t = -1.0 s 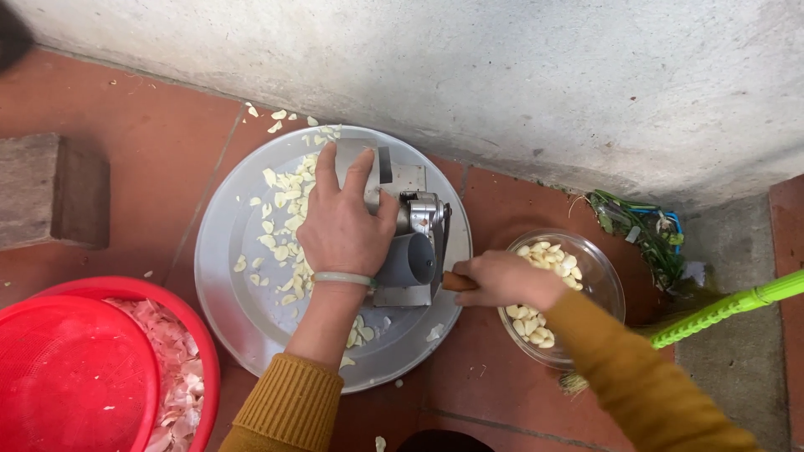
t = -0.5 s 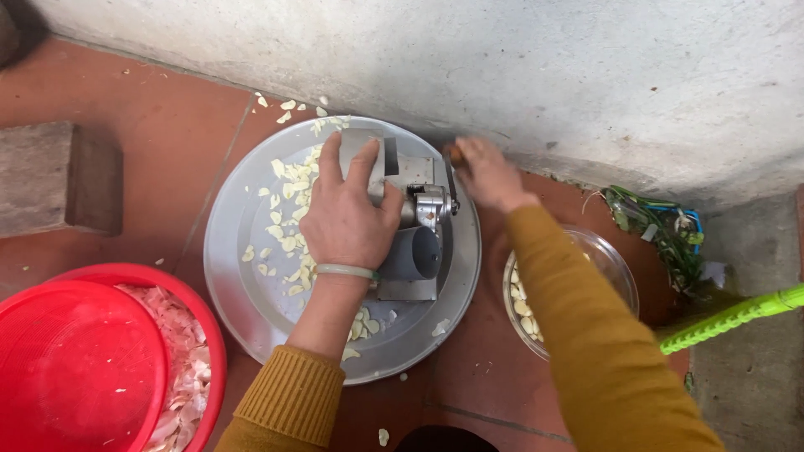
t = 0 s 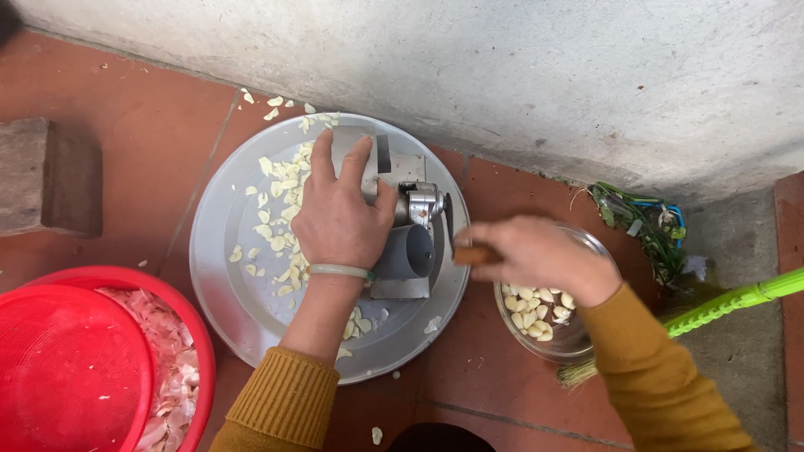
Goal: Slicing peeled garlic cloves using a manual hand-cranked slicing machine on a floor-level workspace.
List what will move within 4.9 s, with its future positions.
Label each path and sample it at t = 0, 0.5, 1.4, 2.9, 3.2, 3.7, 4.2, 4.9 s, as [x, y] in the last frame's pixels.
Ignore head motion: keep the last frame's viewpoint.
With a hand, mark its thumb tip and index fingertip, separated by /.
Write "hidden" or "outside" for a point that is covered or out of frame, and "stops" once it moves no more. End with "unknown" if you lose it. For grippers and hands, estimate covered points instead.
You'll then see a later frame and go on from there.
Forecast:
slicer crank with wooden handle: [472, 255] [439, 171] [466, 138] [496, 128] stops
handful of peeled garlic cloves: hidden hidden hidden [569, 284] [582, 299] [480, 227] [446, 236] [441, 247]
right hand: [474, 271]/[463, 242] [446, 212]/[436, 155] [468, 150]/[466, 133] [586, 266]/[578, 262] [599, 282]/[593, 281] [509, 209]/[516, 180] [421, 234]/[441, 213] [464, 239]/[468, 211]

